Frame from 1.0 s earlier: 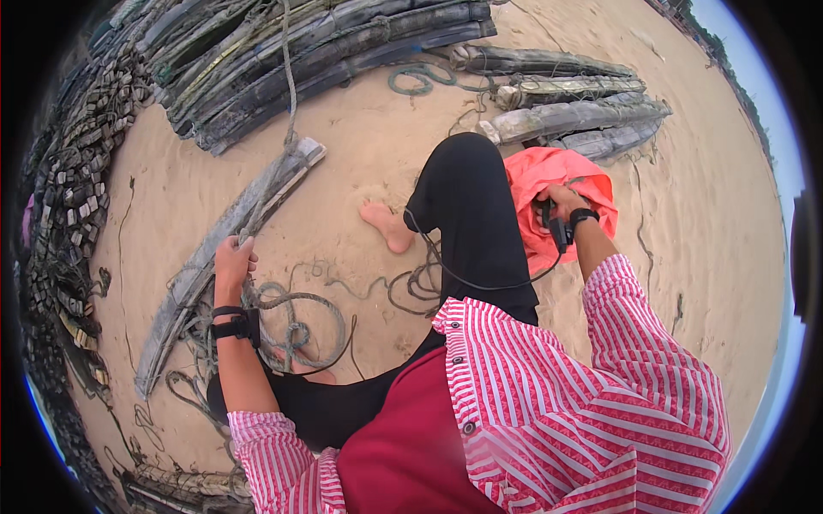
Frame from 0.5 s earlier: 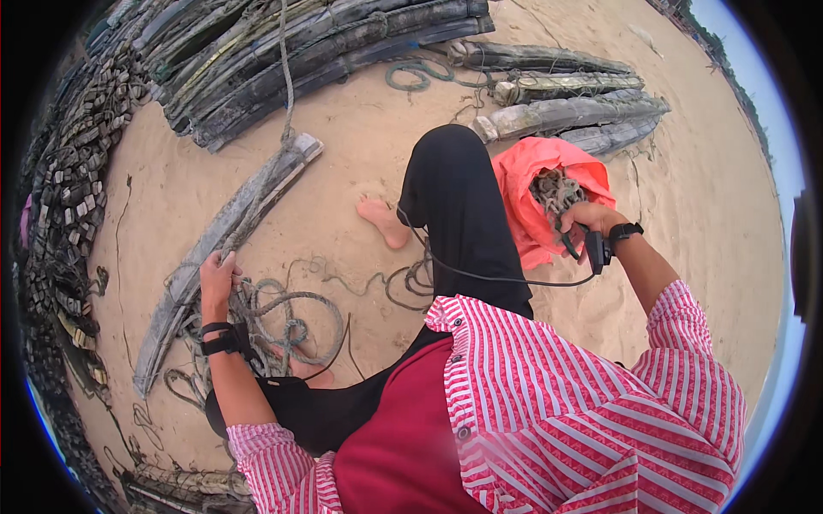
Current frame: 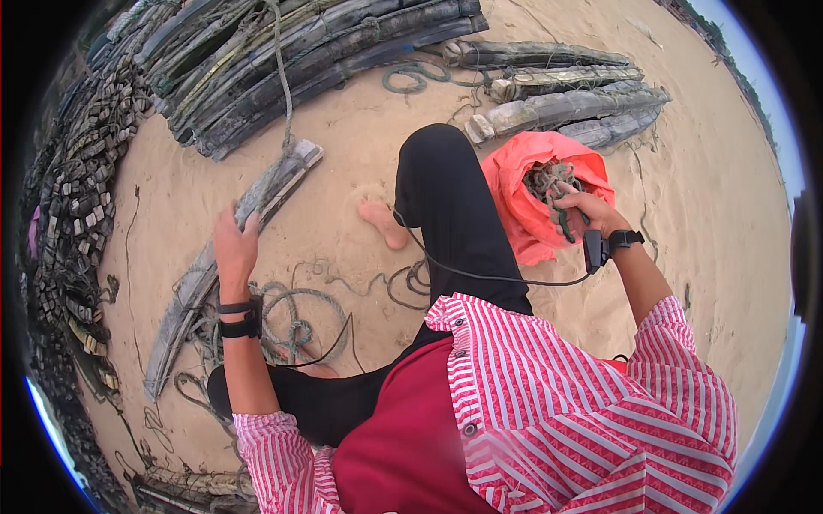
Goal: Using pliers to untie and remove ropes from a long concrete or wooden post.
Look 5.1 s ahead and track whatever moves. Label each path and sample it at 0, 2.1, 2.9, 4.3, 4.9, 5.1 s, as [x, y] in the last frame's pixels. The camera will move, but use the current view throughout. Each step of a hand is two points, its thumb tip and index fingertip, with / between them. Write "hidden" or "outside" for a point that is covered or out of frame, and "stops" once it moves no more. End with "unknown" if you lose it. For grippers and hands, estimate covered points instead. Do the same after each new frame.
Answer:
green-handled pliers: [563, 218] outside [275, 77] [200, 204] [235, 146] [234, 141]
long grey weathered post: [221, 251] [221, 251] [226, 249] [190, 304] [190, 304] [193, 310]
thick grey-green rope: [261, 203] [248, 212] [284, 145] [210, 221] [206, 229] [213, 228]
left hand: [256, 215]/[237, 202] [198, 236]/[203, 236] [292, 181]/[288, 187] [226, 227]/[206, 224] [197, 225]/[201, 220] [215, 228]/[219, 223]
right hand: [558, 203]/[550, 186] outside [268, 92]/[270, 84] [207, 218]/[198, 215] [219, 152]/[224, 148] [220, 139]/[224, 143]

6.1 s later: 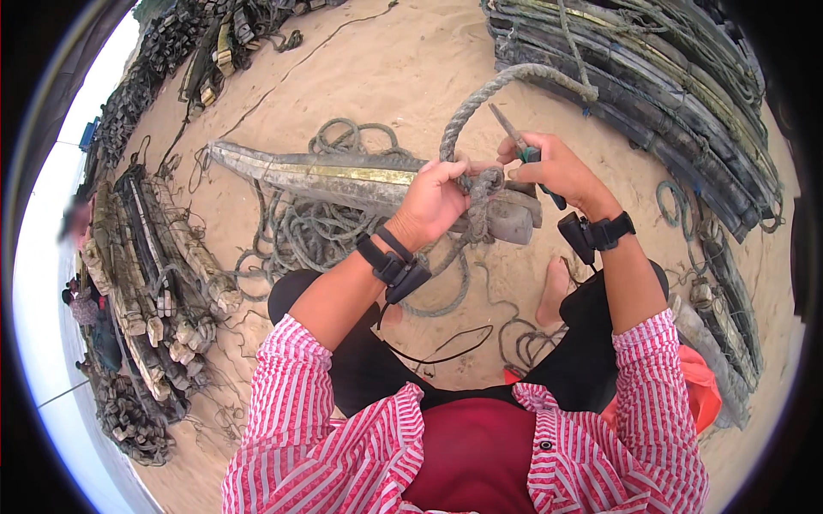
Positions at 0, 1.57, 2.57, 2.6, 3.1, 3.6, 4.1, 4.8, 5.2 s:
green-handled pliers: [526, 153] [580, 105] [498, 207] [496, 206] [490, 211] [535, 156] [565, 152] [546, 170] [567, 131]
thick grey-green rope: [463, 173] [499, 178] [376, 174] [388, 195] [420, 203] [470, 204] [494, 210] [494, 210] [503, 208]
left hand: [464, 161]/[472, 163] [478, 210]/[468, 211] [370, 145]/[359, 140] [387, 156]/[378, 149] [448, 235]/[443, 226] [486, 223]/[492, 208] [465, 139]/[466, 155] outside/[441, 497] [488, 234]/[480, 223]
right hand: [512, 171]/[502, 154] [565, 72]/[554, 71] [485, 220]/[487, 212] [485, 221]/[487, 213] [492, 216]/[491, 202] [514, 161]/[518, 157] [551, 131]/[543, 142] [540, 154]/[526, 156] [563, 126]/[546, 120]

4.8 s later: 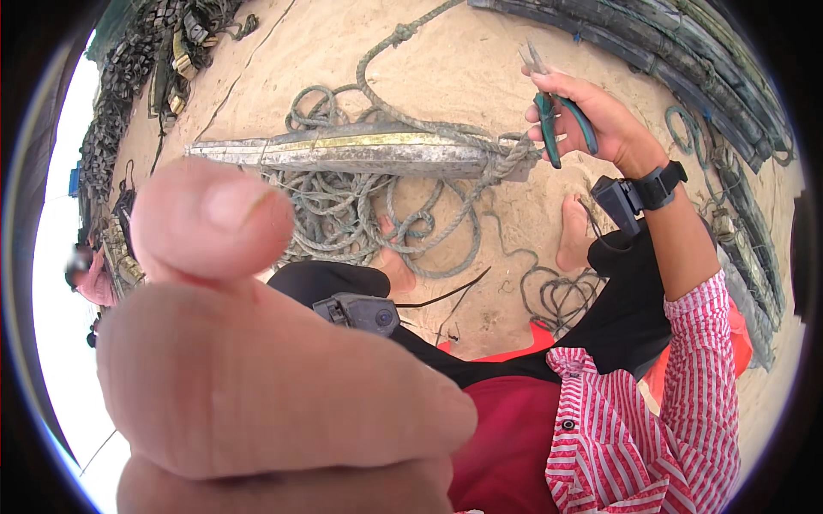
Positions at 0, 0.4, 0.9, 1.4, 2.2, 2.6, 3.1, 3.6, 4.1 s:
green-handled pliers: [550, 100] [568, 51] [546, 66] [523, 130] [506, 163] [513, 152] [502, 178] [505, 177] [517, 187]
long grey weathered post: [358, 152] [358, 152] [375, 144] [362, 134] [367, 142] [361, 143] stops
thick grey-green rope: [495, 154] [506, 150] [505, 126] [461, 111] [475, 129] [462, 121] [478, 136] [446, 152] [459, 162]
right hand: [540, 82]/[523, 86] [562, 45]/[539, 42] [535, 76]/[520, 62] [539, 146]/[529, 125] [527, 175]/[516, 163] [531, 171]/[519, 153] [520, 185]/[509, 172] [527, 187]/[515, 172] [505, 202]/[500, 192]

